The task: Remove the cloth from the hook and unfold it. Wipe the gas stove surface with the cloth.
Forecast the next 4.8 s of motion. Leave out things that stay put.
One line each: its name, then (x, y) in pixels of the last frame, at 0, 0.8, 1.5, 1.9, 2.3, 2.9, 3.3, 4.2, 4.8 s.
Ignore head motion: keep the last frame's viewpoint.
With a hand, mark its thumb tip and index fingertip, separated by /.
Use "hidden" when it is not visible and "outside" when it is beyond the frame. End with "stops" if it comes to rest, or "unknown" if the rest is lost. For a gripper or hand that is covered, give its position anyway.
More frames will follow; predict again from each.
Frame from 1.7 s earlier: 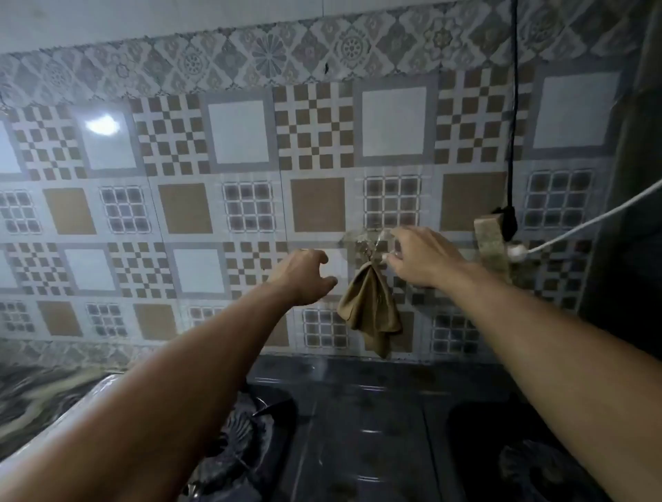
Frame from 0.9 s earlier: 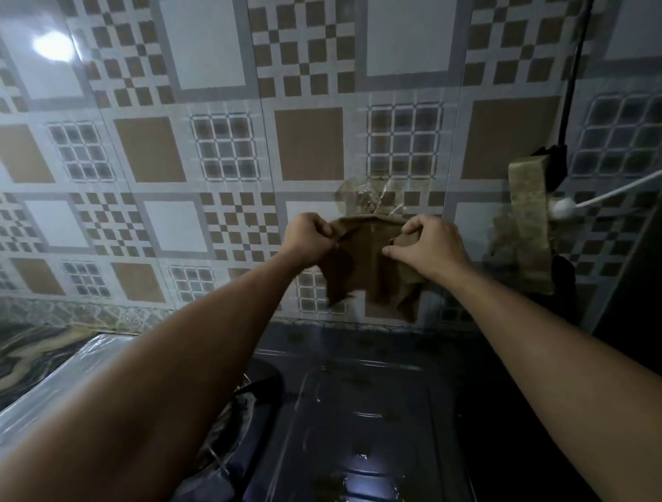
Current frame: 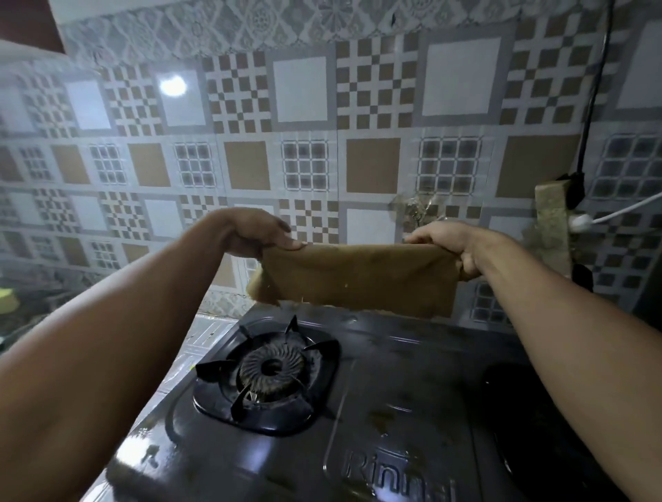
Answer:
brown cloth: (357, 277) (342, 262) (370, 285) (353, 280) (348, 273) (333, 280) (357, 287) (315, 317) (269, 308)
left hand: (305, 250)/(303, 247) (315, 214)/(291, 203) (317, 252)/(315, 253) (311, 262)/(315, 254) (310, 245)/(308, 247) (327, 255)/(324, 256) (311, 249)/(311, 260) (249, 323)/(222, 323) (249, 324)/(214, 312)
right hand: (404, 243)/(408, 255) (357, 198)/(338, 208) (388, 226)/(393, 232) (387, 257)/(383, 237) (386, 235)/(388, 245) (377, 266)/(356, 282) (368, 262)/(359, 262) (317, 313)/(314, 304) (258, 305)/(250, 301)

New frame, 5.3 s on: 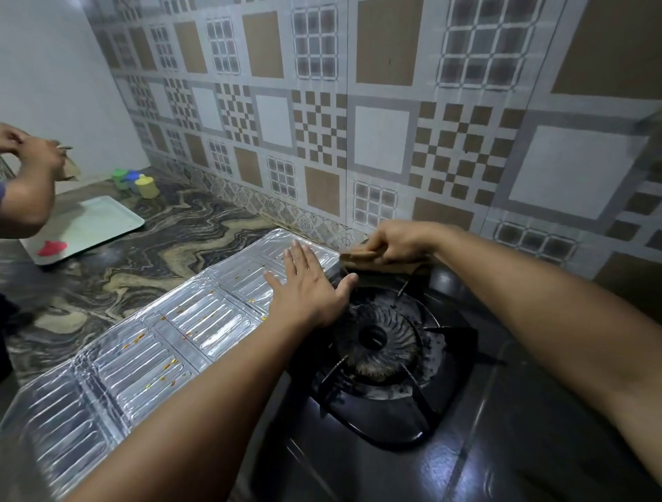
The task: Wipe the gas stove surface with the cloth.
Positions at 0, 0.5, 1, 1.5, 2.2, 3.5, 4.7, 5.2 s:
brown cloth: (381, 265) (422, 274) (467, 304) (390, 255) (510, 359) outside outside outside
left hand: (353, 273)/(303, 243) (357, 275)/(298, 249) (356, 275)/(321, 237) (362, 280)/(361, 254) (443, 291)/(426, 258) (563, 346)/(557, 318) outside outside
right hand: (378, 264)/(357, 262) (411, 276)/(398, 269) (452, 298)/(446, 291) (396, 247)/(371, 238) (510, 354)/(480, 333) outside outside outside

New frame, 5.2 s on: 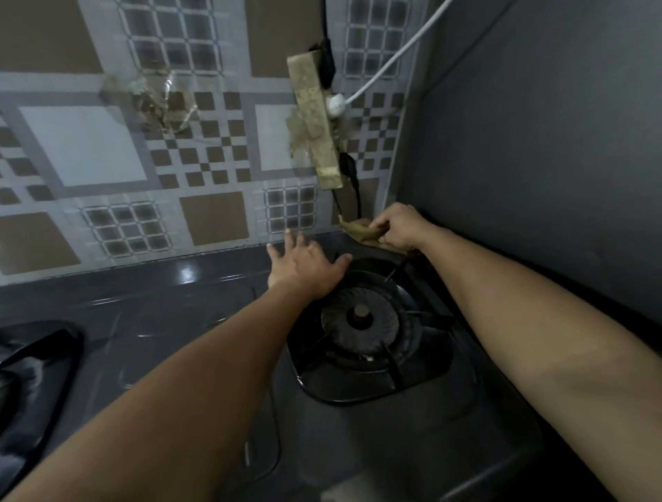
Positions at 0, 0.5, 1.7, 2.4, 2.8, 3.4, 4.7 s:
brown cloth: (367, 234) (450, 300) (451, 387) (459, 369) (386, 435) (357, 452) (221, 287)
left hand: (348, 254)/(308, 240) (348, 255)/(314, 242) (378, 308)/(366, 283) (354, 309)/(363, 290) (350, 309)/(368, 298) (352, 294)/(356, 290) (53, 337)/(48, 309)
right hand: (384, 240)/(370, 231) (435, 289)/(442, 283) (474, 430)/(455, 411) (482, 398)/(475, 361) (405, 473)/(391, 420) (378, 501)/(369, 440) (227, 293)/(228, 267)

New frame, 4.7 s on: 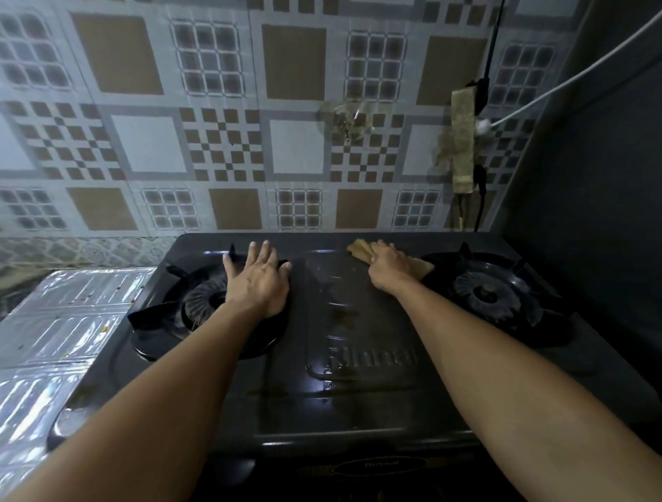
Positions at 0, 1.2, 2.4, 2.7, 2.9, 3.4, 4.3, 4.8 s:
brown cloth: (370, 255) (324, 311) (384, 319) (365, 316) (342, 319) (291, 356) (420, 410) (451, 410)
left hand: (285, 262)/(273, 247) (278, 259)/(273, 250) (279, 264)/(271, 259) (283, 262)/(273, 257) (282, 264)/(273, 258) (278, 266)/(276, 263) (367, 318)/(360, 308) (414, 338)/(416, 324)
right hand: (377, 259)/(375, 242) (314, 322)/(297, 319) (392, 312)/(389, 283) (362, 309)/(371, 279) (340, 319)/(341, 283) (285, 351)/(295, 311) (418, 429)/(423, 379) (463, 423)/(457, 374)

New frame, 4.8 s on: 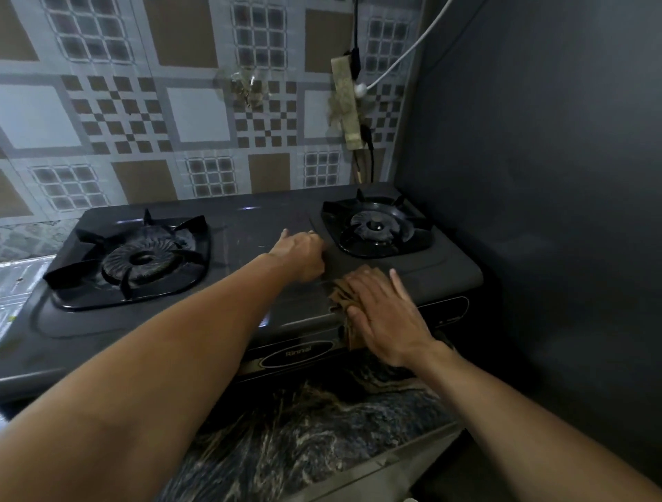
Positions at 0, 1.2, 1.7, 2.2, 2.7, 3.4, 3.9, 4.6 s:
brown cloth: (348, 300) (348, 292) (314, 280) (274, 297) (186, 328) (65, 354) (41, 355) (23, 311)
left hand: (319, 258)/(322, 251) (311, 265)/(314, 245) (191, 293)/(197, 268) (37, 328)/(49, 299) outside outside/(2, 400) outside/(5, 402) outside
right hand: (353, 304)/(352, 277) (350, 283)/(350, 258) (310, 263)/(308, 244) (269, 303)/(277, 266) (173, 345)/(185, 294) (59, 384)/(70, 322) (40, 382)/(51, 327) outside/(10, 351)

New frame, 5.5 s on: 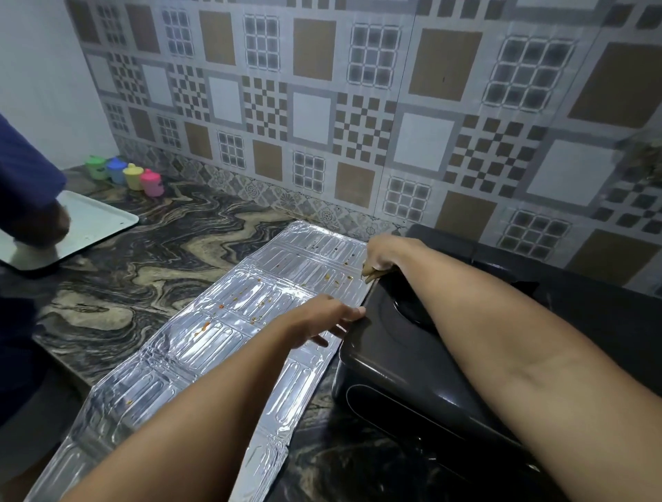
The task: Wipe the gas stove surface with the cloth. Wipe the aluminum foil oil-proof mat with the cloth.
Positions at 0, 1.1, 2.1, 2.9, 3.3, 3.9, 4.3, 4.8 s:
brown cloth: (371, 270) (423, 198) (269, 269) (184, 351) (207, 347) (233, 326) (222, 322) (220, 294)
left hand: (364, 310)/(361, 324) (388, 274)/(373, 292) (239, 234)/(235, 233) (187, 302)/(187, 303) (127, 306)/(118, 313) (150, 278)/(173, 278) (159, 240)/(176, 248) (171, 253)/(168, 261)
right hand: (372, 268)/(382, 270) (435, 182)/(425, 189) (299, 271)/(284, 254) (205, 320)/(202, 300) (250, 320)/(241, 325) (305, 309)/(293, 300) (266, 342)/(253, 361) (251, 298)/(206, 318)

